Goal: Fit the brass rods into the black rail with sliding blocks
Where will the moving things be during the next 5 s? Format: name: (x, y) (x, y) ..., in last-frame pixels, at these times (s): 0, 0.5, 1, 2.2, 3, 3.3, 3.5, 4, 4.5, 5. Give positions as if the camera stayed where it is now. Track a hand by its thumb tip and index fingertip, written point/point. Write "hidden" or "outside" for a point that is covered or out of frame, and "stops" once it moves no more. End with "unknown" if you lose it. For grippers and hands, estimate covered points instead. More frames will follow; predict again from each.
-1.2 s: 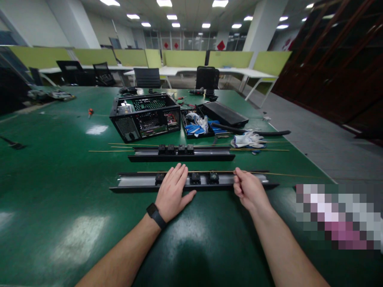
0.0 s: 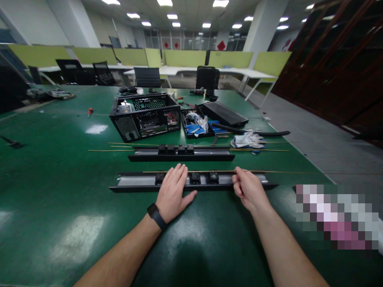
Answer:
long thin brass rod: (274, 171) (276, 173) (277, 171) (280, 171) (285, 169) (286, 168) (287, 168) (288, 166) (289, 169) (283, 170)

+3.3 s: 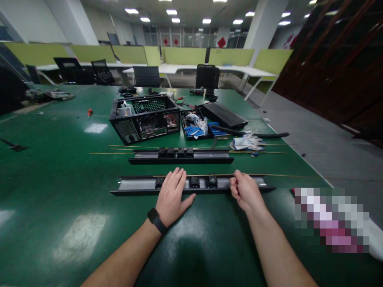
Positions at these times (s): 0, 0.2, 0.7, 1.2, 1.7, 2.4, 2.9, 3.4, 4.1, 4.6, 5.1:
long thin brass rod: (283, 175) (284, 176) (285, 174) (286, 176) (280, 177) (279, 180) (279, 180) (277, 178) (270, 177) (269, 179) (262, 176)

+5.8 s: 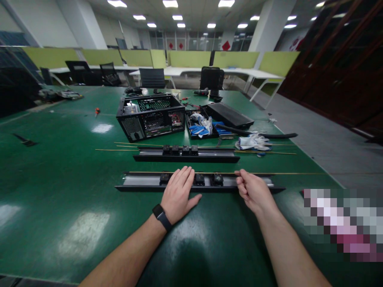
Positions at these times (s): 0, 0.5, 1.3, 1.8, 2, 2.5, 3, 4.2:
long thin brass rod: (263, 174) (257, 174) (237, 174) (232, 174) (225, 174) (219, 174) (213, 174) (198, 173)
right hand: (240, 169)/(238, 172) (245, 169)/(243, 171) (240, 168)/(239, 173) (245, 168)/(243, 171) (240, 169)/(237, 173) (245, 168)/(242, 172) (248, 168)/(245, 171) (242, 169)/(239, 174)

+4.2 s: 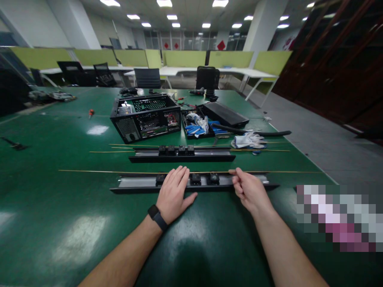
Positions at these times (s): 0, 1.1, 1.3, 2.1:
long thin brass rod: (193, 172) (180, 172) (180, 172) (166, 173)

